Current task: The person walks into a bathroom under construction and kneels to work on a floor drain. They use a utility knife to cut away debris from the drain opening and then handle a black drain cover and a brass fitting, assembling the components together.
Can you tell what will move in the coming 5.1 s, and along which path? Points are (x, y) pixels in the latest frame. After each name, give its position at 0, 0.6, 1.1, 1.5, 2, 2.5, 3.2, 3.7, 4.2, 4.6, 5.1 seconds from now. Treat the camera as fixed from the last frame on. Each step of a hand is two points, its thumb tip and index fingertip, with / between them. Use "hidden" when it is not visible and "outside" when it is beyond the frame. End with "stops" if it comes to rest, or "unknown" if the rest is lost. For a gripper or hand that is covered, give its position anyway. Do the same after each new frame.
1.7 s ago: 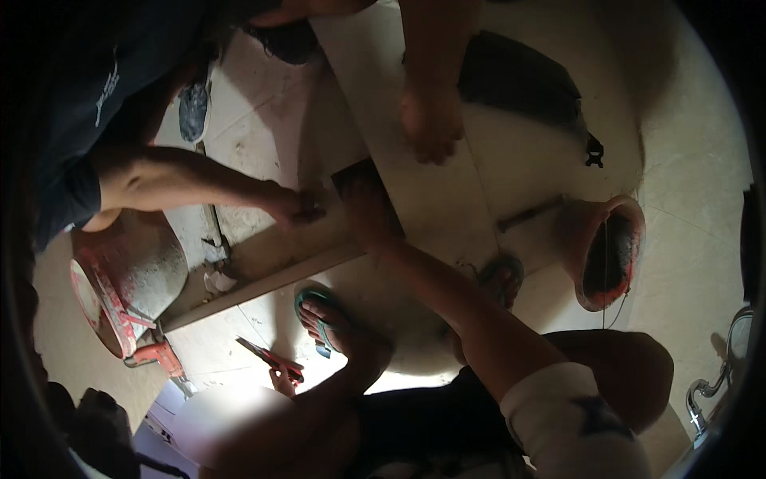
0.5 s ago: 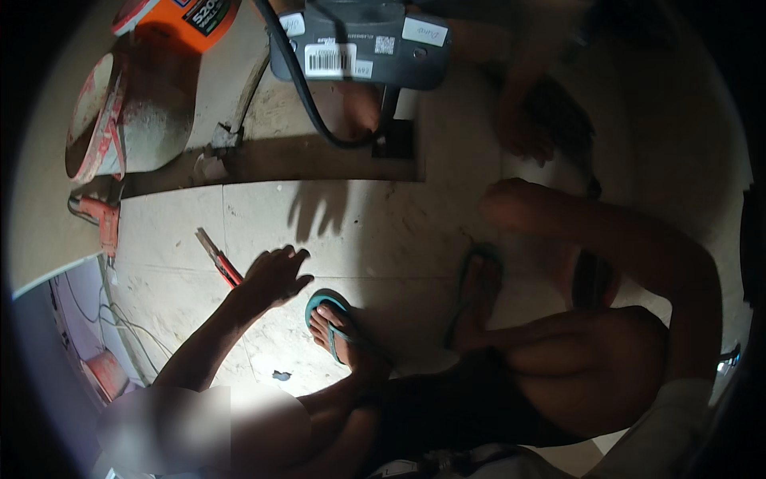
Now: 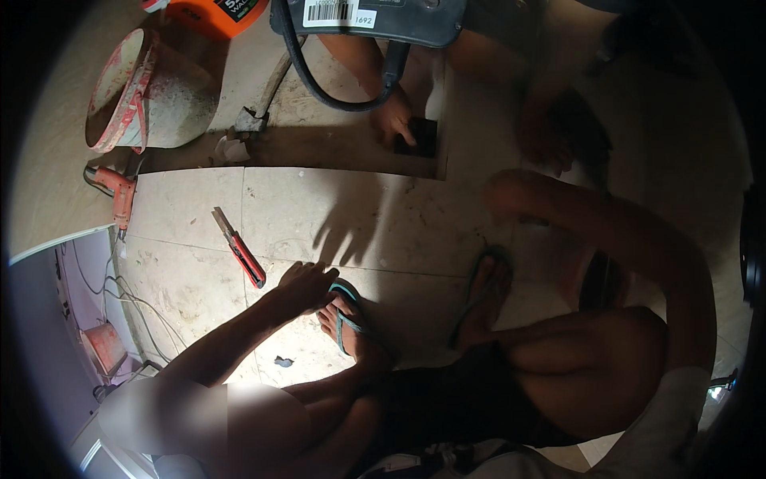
black square drain body with brass valve: (416, 138) (416, 138) (416, 138) (416, 138) (416, 138) (416, 138) (416, 138) (306, 232) (392, 208) (374, 115) (371, 102)
round black slotted drain grate: hidden hidden hidden hidden hidden (290, 130) (290, 130) (292, 236) (301, 196) (327, 107) (307, 94)
left hand: (333, 298)/(334, 275) (344, 304)/(347, 283) (391, 338)/(394, 309) (392, 338)/(395, 315) (384, 323)/(385, 314) (359, 286)/(356, 259) (263, 216)/(232, 204) (294, 247)/(288, 227) (373, 255)/(376, 211) (157, 141)/(290, 85) (213, 97)/(313, 35)
right hand: (500, 223)/(504, 214) (493, 222)/(498, 210) (432, 159)/(438, 159) (436, 161)/(438, 158) (527, 225)/(521, 219) (498, 222)/(490, 217) (509, 229)/(507, 221) (471, 242)/(465, 224) (394, 281)/(358, 166) (385, 106)/(365, 90) (326, 138)/(248, 4)

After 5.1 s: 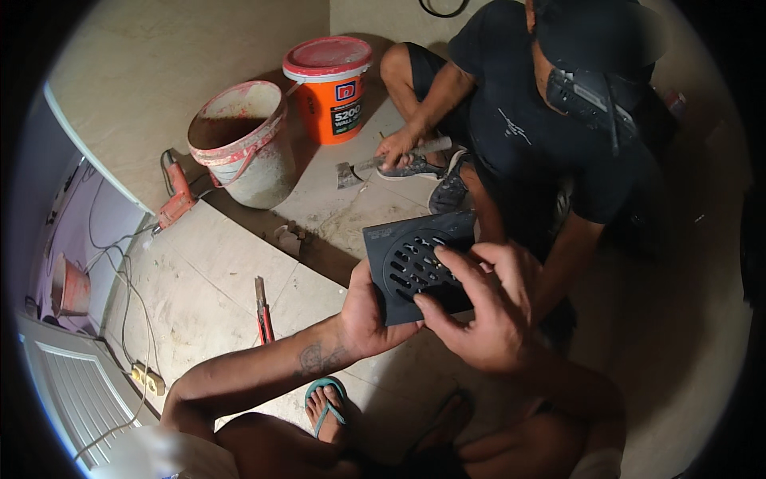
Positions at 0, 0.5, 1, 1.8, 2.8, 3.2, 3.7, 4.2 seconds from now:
black square drain body with brass valve: (420, 267) (426, 273) (428, 303) (426, 267) (421, 324) (415, 315) (420, 319) (421, 324)
round black slotted drain grate: (421, 268) (426, 272) (427, 304) (429, 253) (426, 321) (418, 319) (422, 328) (424, 327)
left hand: (380, 243)/(439, 247) (388, 244)/(441, 246) (413, 264)/(446, 280) (389, 228)/(440, 222) (406, 281)/(444, 300) (396, 276)/(444, 289) (410, 292)/(448, 293) (427, 302)/(446, 299)
right hand: (437, 297)/(448, 250) (445, 296)/(452, 247) (461, 319)/(433, 286) (433, 290)/(459, 226) (453, 330)/(423, 315) (441, 362)/(441, 299) (429, 379)/(432, 306) (432, 366)/(431, 305)

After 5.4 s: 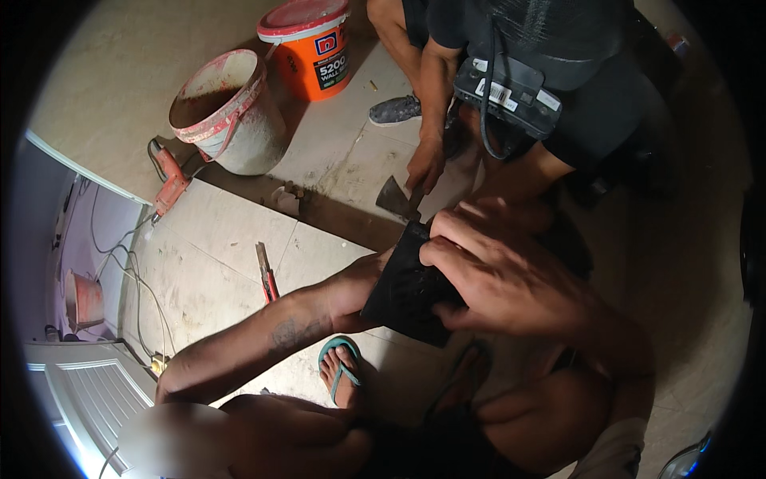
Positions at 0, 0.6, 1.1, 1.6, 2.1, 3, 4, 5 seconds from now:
black square drain body with brass valve: (413, 287) (409, 316) (400, 216) (396, 221) (397, 221) (423, 258) (470, 242) (497, 236)
round black slotted drain grate: (416, 289) hidden hidden hidden (401, 224) (425, 251) hidden hidden
left hand: (419, 262)/(439, 257) (420, 277)/(434, 287) (382, 212)/(390, 194) (372, 217)/(382, 200) (416, 228)/(393, 200) (400, 235)/(425, 230) (453, 283)/(461, 234) (464, 284)/(456, 221)
right hand: (451, 303)/(439, 263) (447, 303)/(417, 287) (405, 244)/(416, 213) (399, 263)/(421, 215) (411, 253)/(427, 199) (438, 268)/(424, 255) (513, 184)/(435, 196) (473, 302)/(472, 167)

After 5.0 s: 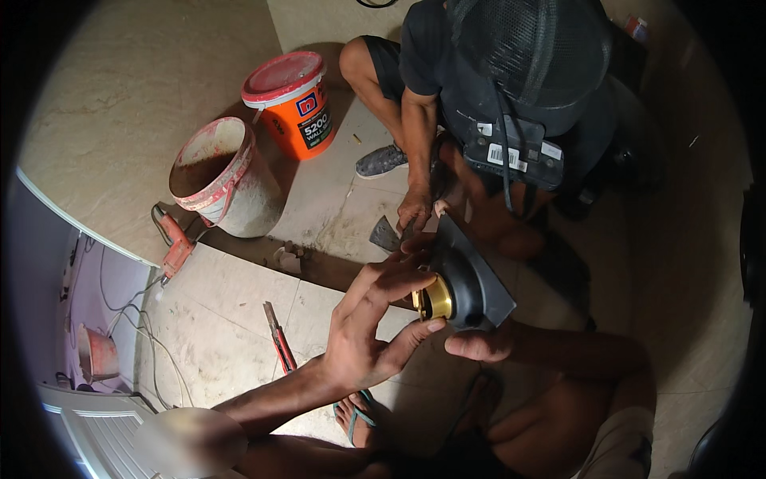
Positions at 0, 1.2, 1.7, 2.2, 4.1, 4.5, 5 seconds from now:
black square drain body with brass valve: (463, 283) (404, 302) (394, 308) (386, 286) (375, 280) (375, 279) (386, 292)
round black slotted drain grate: hidden (401, 305) (392, 311) (384, 288) (374, 280) (373, 278) (385, 296)
left hand: (441, 327)/(423, 276) (321, 247)/(427, 261) (293, 254)/(424, 273) (302, 226)/(418, 237) (279, 233)/(394, 239) (286, 230)/(391, 239) (308, 236)/(411, 254)
right hand: (447, 343)/(437, 223) (431, 347)/(411, 300) (424, 335)/(410, 330) (414, 339)/(401, 301) (409, 336)/(402, 269) (409, 336)/(404, 262) (415, 325)/(395, 284)

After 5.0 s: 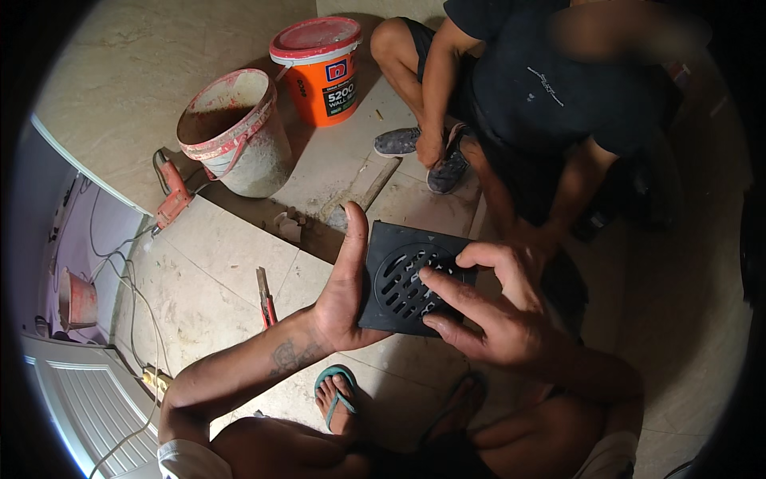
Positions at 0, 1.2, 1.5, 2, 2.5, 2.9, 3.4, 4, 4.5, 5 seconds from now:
black square drain body with brass valve: (418, 280) (419, 279) (421, 284) (423, 313) (421, 315) (420, 316) (420, 307) (415, 316) (418, 288) (433, 289)
round black slotted drain grate: (416, 285) (420, 280) (423, 282) (423, 312) (420, 314) (419, 314) (421, 306) (417, 315) (418, 294) (432, 292)
left hand: (340, 204)/(447, 243) (354, 217)/(445, 245) (358, 221)/(448, 248) (396, 237)/(455, 279) (377, 238)/(452, 282) (377, 239)/(450, 286) (378, 230)/(456, 279) (410, 233)/(459, 285) (367, 210)/(449, 255) (348, 219)/(455, 253)
right hand: (441, 320)/(433, 275) (427, 310)/(451, 273) (423, 310)/(456, 284) (466, 313)/(432, 309) (458, 326)/(433, 310) (458, 327)/(441, 309) (458, 310)/(437, 300) (456, 317)/(444, 305) (455, 314)/(444, 280) (447, 323)/(451, 277)

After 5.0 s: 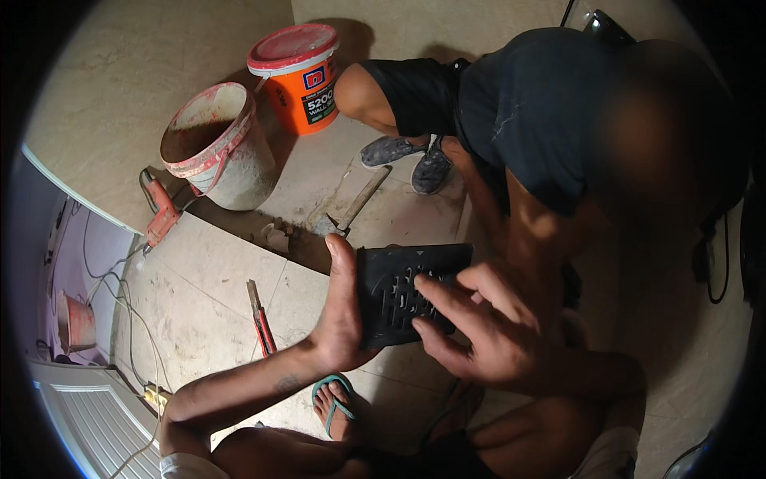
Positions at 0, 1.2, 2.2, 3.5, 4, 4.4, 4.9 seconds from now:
black square drain body with brass valve: (410, 295) (322, 264) (252, 335) (271, 356) (286, 350) (290, 348) (281, 345)
round black slotted drain grate: (410, 298) (324, 268) (395, 343) (327, 347) (321, 348) (334, 339) (362, 326)
left hand: (319, 230)/(434, 256) (263, 229)/(322, 231) (245, 339)/(248, 327) (273, 367)/(268, 348) (284, 357)/(289, 342) (248, 344)/(284, 334) (241, 344)/(282, 326)
right hand: (429, 328)/(427, 282) (460, 292)/(455, 266) (381, 333)/(379, 310) (338, 353)/(324, 335) (334, 347)/(323, 337) (347, 324)/(337, 329) (375, 312)/(365, 319)

